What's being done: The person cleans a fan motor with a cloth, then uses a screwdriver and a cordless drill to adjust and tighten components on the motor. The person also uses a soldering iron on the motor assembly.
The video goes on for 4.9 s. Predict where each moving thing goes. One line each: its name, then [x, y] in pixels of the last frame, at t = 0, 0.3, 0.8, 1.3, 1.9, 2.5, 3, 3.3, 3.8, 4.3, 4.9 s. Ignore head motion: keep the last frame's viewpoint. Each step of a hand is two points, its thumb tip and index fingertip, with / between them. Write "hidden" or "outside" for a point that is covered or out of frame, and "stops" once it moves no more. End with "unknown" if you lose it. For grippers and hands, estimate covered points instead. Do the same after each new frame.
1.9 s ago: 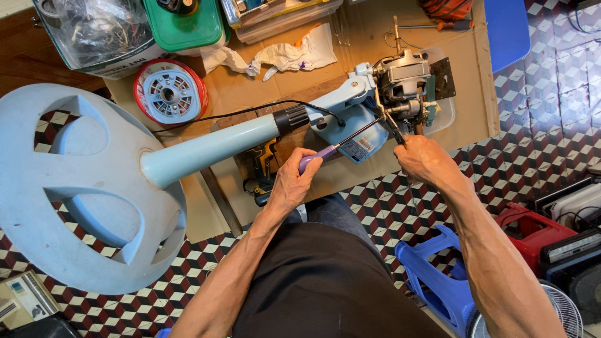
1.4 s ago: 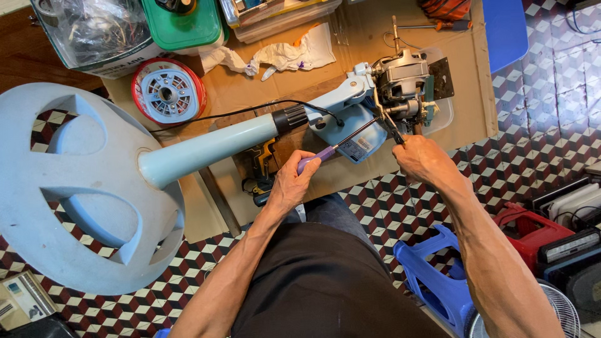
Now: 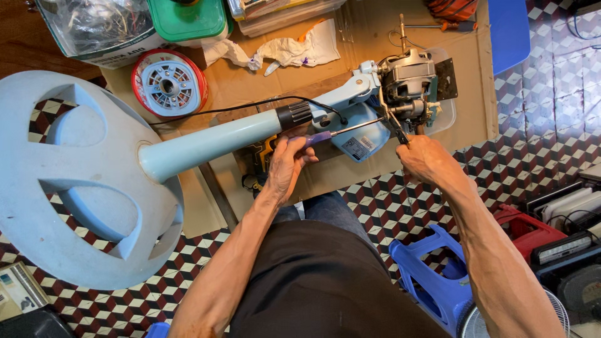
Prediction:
left hand: [301, 138]/[306, 132] [300, 131]/[306, 128] [305, 130]/[309, 130] [304, 131]/[311, 125] [302, 128]/[306, 124] [291, 131]/[298, 126] [288, 132]/[292, 127] [288, 132]/[292, 125] [290, 131]/[291, 129] [290, 127]/[294, 127] [280, 126]/[295, 135]
right hand: [404, 148]/[410, 163] [404, 148]/[411, 167] [404, 148]/[410, 169] [404, 147]/[410, 163] [403, 147]/[409, 162] [401, 150]/[408, 165] [398, 148]/[404, 164] [397, 146]/[404, 165] [394, 151]/[402, 163] [397, 162]/[404, 162] [398, 160]/[401, 162]

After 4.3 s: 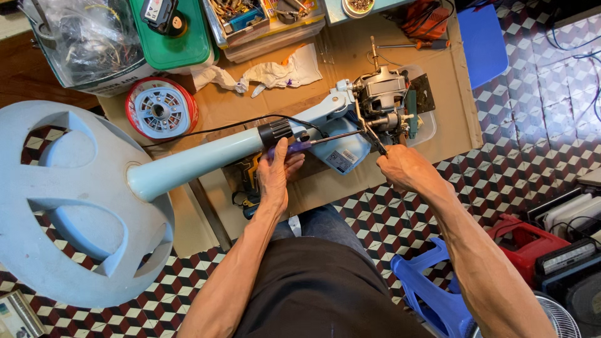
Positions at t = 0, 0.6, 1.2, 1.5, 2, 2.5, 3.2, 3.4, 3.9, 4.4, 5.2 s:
purple-handled screwdriver: [315, 143] [316, 143] [315, 143] [314, 143] [314, 140] [317, 141] [320, 145] [336, 167] [430, 221] [449, 169] [431, 159]
yellow-handled pliers: [381, 149] [380, 149] [379, 147] [379, 156] [406, 180] [443, 115] stops
left hand: [282, 143]/[287, 143] [273, 143]/[288, 151] [283, 145]/[293, 146] [277, 133]/[293, 150] [276, 132]/[291, 157] [275, 132]/[290, 162] [277, 144]/[290, 177] [302, 162]/[302, 194] [361, 130]/[363, 131] [357, 131]/[354, 137] [365, 128]/[356, 133]
right hand: [388, 169]/[396, 169] [389, 167]/[392, 169] [386, 163]/[390, 167] [381, 167]/[386, 174] [410, 167]/[400, 176] [441, 152]/[435, 154] [343, 138]/[333, 139] [361, 155]/[351, 157] [449, 192]/[432, 193] [450, 138]/[436, 145] [431, 150]/[420, 159]

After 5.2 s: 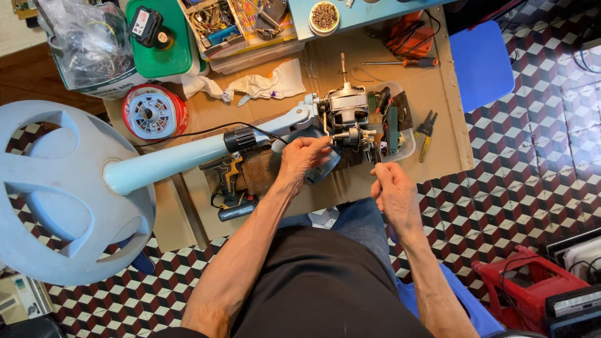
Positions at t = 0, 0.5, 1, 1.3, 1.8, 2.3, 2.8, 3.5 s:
purple-handled screwdriver: [381, 174] [368, 154] [368, 158] [365, 155] [368, 158] [402, 190] [458, 156] [414, 93]
small metal linkage arm: [326, 125] [321, 128] [320, 126] [318, 125] [320, 125] [379, 142] [447, 118] [365, 112]
left hand: [324, 139]/[320, 143] [319, 142]/[316, 145] [316, 136]/[313, 140] [320, 132]/[318, 137] [311, 118]/[314, 122] [373, 150]/[377, 141] [451, 123]/[446, 101] [362, 123]/[353, 114]
right hand: [379, 165]/[373, 173] [346, 145]/[365, 141] [352, 148]/[362, 142] [352, 148]/[361, 143] [352, 150]/[361, 145] [399, 154]/[386, 162] [452, 126]/[446, 132] [415, 95]/[416, 95]

